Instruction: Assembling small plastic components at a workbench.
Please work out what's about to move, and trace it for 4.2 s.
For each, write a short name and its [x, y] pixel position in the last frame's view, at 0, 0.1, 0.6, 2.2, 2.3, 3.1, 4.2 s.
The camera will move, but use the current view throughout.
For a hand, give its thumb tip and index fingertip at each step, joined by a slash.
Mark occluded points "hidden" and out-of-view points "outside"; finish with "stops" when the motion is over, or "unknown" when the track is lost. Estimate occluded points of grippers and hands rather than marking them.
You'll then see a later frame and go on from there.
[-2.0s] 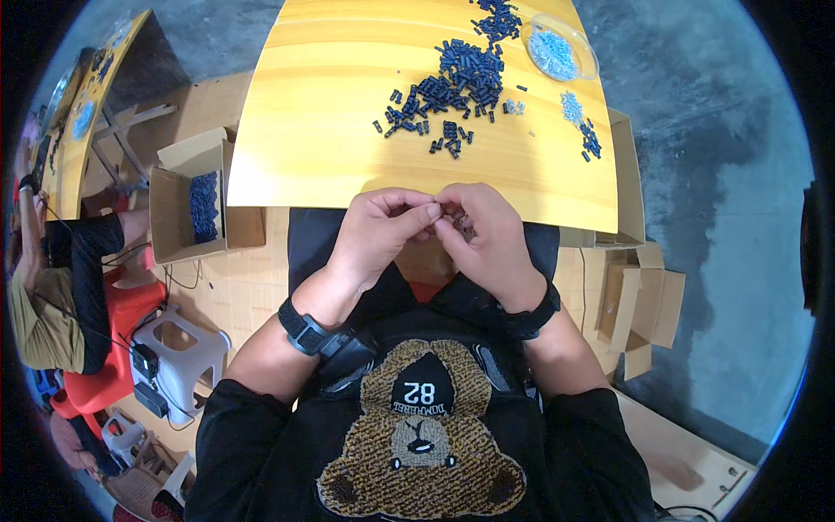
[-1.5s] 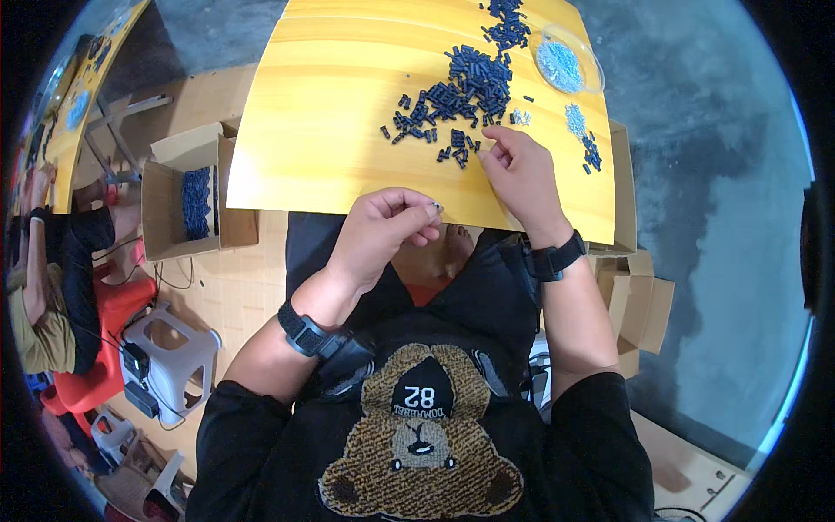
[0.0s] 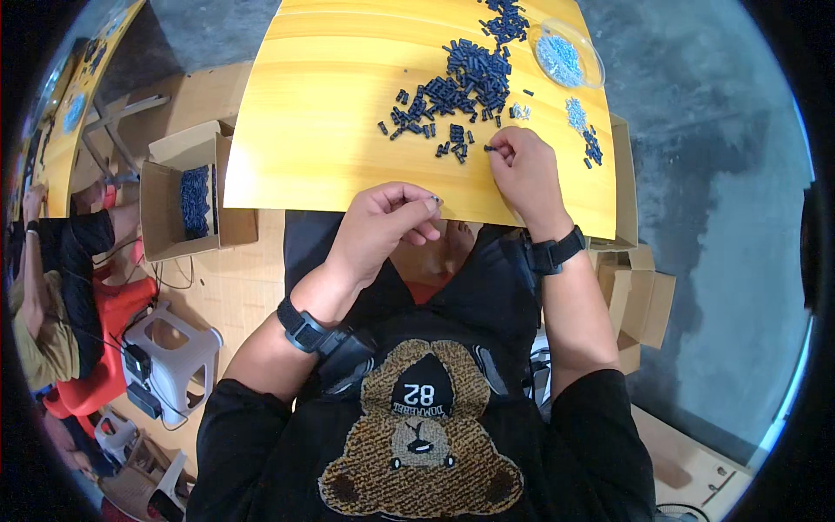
small black plastic housing: [436, 200] [436, 200] [442, 204] [458, 233] [458, 233] [445, 238] [451, 235]
tiny metal spring: [489, 147] [490, 148] [491, 154] [465, 221] [465, 221] [446, 226] hidden
left hand: [430, 202]/[434, 205] [430, 202]/[434, 205] [435, 208]/[440, 206] [447, 238]/[455, 233] [446, 238]/[454, 233] [438, 237]/[447, 235] [446, 236]/[458, 238]
right hand: [499, 152]/[500, 148] [498, 152]/[498, 146] [494, 158]/[495, 154] [477, 225]/[474, 223] [476, 225]/[474, 222] [456, 232]/[452, 227] [452, 248]/[456, 221]

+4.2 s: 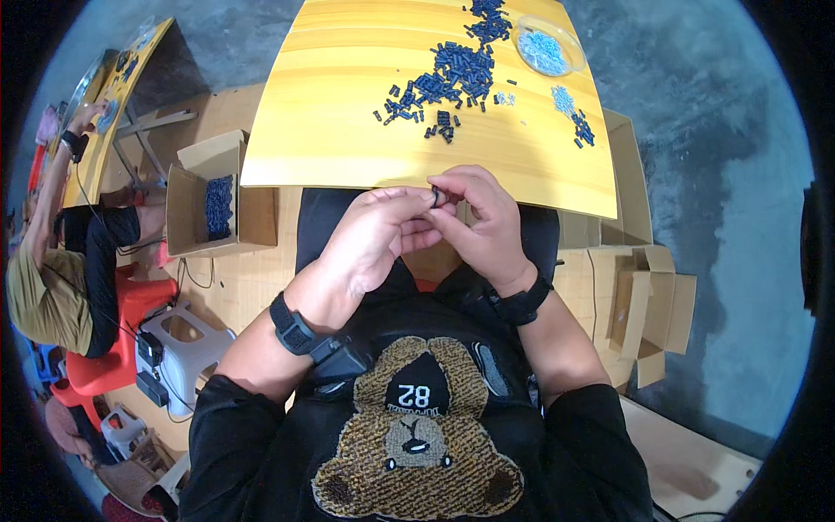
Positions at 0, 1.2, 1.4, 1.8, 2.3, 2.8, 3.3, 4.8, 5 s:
left hand: [428, 195]/[441, 198] [428, 198]/[436, 200] [423, 200]/[431, 201] [426, 206]/[432, 209] [424, 197]/[431, 200] [220, 209]/[229, 210] [199, 161]/[206, 156] [373, 148]/[378, 138] [372, 148]/[379, 138]
right hand: [437, 210]/[438, 184] [440, 211]/[449, 205] [434, 215]/[445, 213] [436, 218]/[445, 215] [433, 208]/[442, 203] [470, 183]/[476, 185] [462, 178]/[470, 179] [465, 104]/[469, 104] [450, 95]/[452, 96]

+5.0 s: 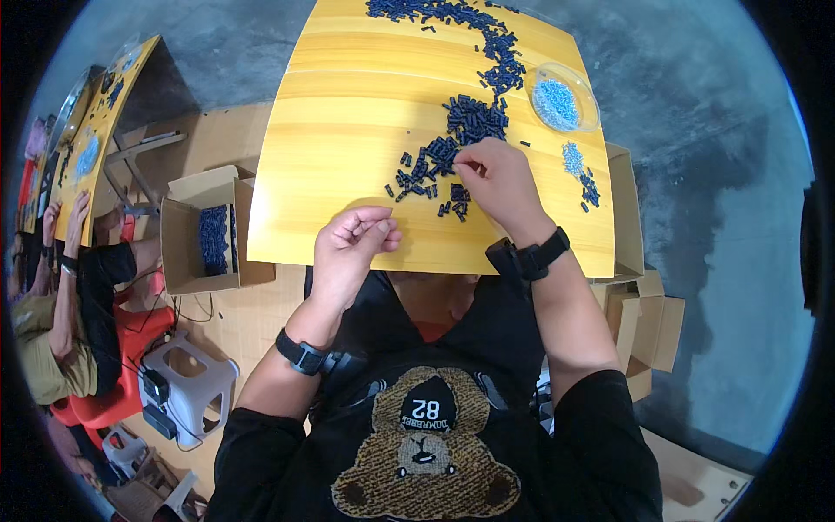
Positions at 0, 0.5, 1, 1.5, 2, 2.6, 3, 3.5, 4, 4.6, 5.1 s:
small black plastic housing: hidden hidden hidden hidden [422, 179] [421, 222] [422, 249] [439, 272] [440, 272] [442, 270] [446, 267]
right hand: [464, 166]/[465, 166] [432, 172]/[432, 173] [438, 171]/[437, 172] [443, 170]/[447, 175] [434, 179]/[438, 177] [429, 229]/[435, 223] [436, 263]/[437, 249] [451, 285]/[448, 265] [451, 286]/[446, 271] [449, 289]/[454, 268] [452, 285]/[456, 263]

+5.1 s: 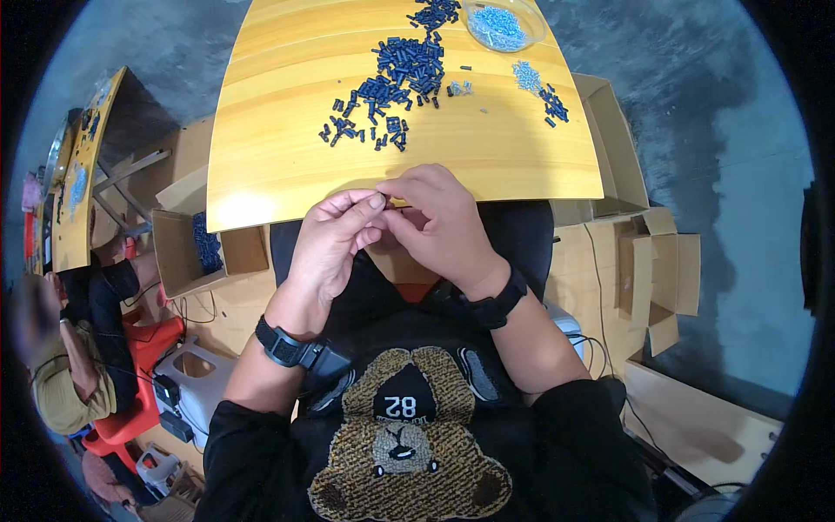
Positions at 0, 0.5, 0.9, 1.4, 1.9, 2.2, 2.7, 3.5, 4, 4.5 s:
small black plastic housing: [385, 198] [377, 188] [373, 189] [373, 189] [383, 196] [393, 214] [402, 223] [393, 218] [389, 209] [386, 214]
tiny light blue plastic insert: [484, 111] [484, 111] [484, 111] [478, 109] [430, 155] [394, 211] [400, 227] hidden hidden hidden
left hand: [374, 196]/[383, 197] [365, 189]/[371, 192] [365, 192]/[372, 192] [364, 191]/[372, 192] [374, 203]/[380, 197] [386, 221]/[393, 211] [397, 230]/[403, 219] [385, 224]/[392, 218] [383, 210]/[393, 210] [377, 210]/[392, 213]
right hand: [393, 216]/[392, 190] [502, 120]/[501, 117] [498, 117]/[498, 116] [491, 108]/[488, 108] [441, 160]/[443, 157] [413, 209]/[410, 206] [421, 224]/[417, 218] [414, 227]/[409, 199] [402, 229]/[397, 198] [395, 229]/[393, 210]

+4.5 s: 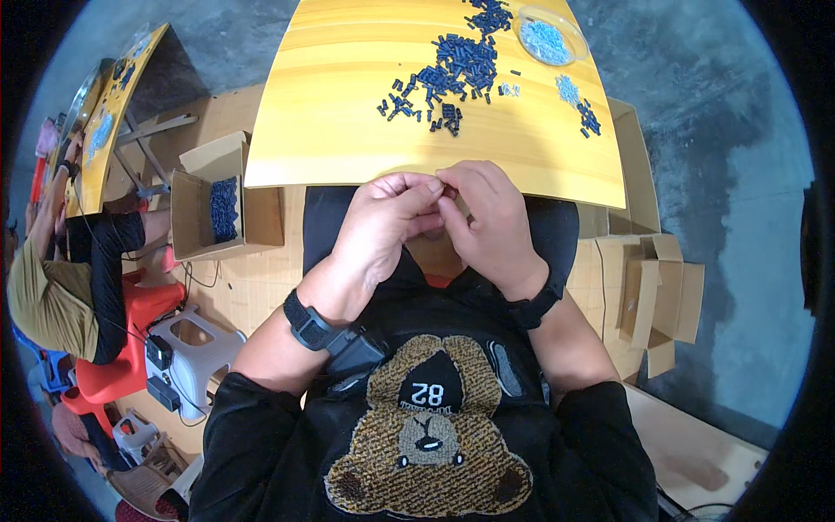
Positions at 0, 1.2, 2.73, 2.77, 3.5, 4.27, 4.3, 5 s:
small black plastic housing: [441, 184] [498, 266] [418, 175] [418, 176] [420, 175] [447, 191] [448, 193] [457, 205]
tiny metal spring: hidden hidden hidden hidden [494, 111] [472, 149] [470, 152] [455, 187]
left hand: [433, 180]/[445, 185] [491, 269]/[498, 268] [411, 178]/[416, 179] [411, 179]/[417, 180] [414, 178]/[419, 180] [440, 198]/[445, 193] [441, 199]/[446, 194] [452, 213]/[456, 207]
right hand: [448, 199]/[450, 180] [545, 133]/[534, 125] [503, 100]/[502, 100] [502, 99]/[501, 98] [503, 111]/[500, 112] [482, 150]/[483, 147] [479, 154]/[480, 152] [464, 187]/[466, 191]

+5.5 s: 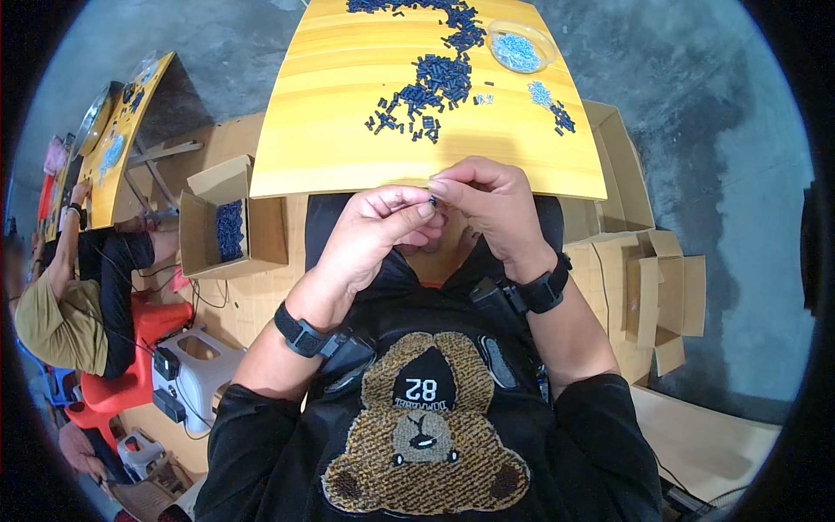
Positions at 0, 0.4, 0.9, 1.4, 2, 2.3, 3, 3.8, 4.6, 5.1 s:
small black plastic housing: [433, 201] [431, 201] [428, 202] [427, 214] [423, 214] [421, 210] [425, 200] [424, 193] [425, 184] [425, 201]
tiny metal spring: [431, 184] [427, 186] [426, 190] [426, 201] [420, 201] [418, 199] [421, 190] [425, 180] hidden hidden
left hand: [425, 206]/[434, 201] [420, 204]/[432, 203] [420, 202]/[428, 206] [418, 213]/[430, 208] [414, 217]/[422, 217] [412, 213]/[418, 213] [421, 206]/[427, 207] [421, 202]/[429, 196] [414, 190]/[426, 195] [419, 201]/[433, 202]
right hand: [438, 186]/[439, 184] [441, 190]/[432, 188] [435, 194]/[428, 192] [436, 199]/[431, 195] [426, 202]/[427, 199] [423, 198]/[427, 197] [430, 190]/[432, 189] [436, 179]/[435, 177] [436, 195]/[426, 171] [434, 225]/[433, 189]

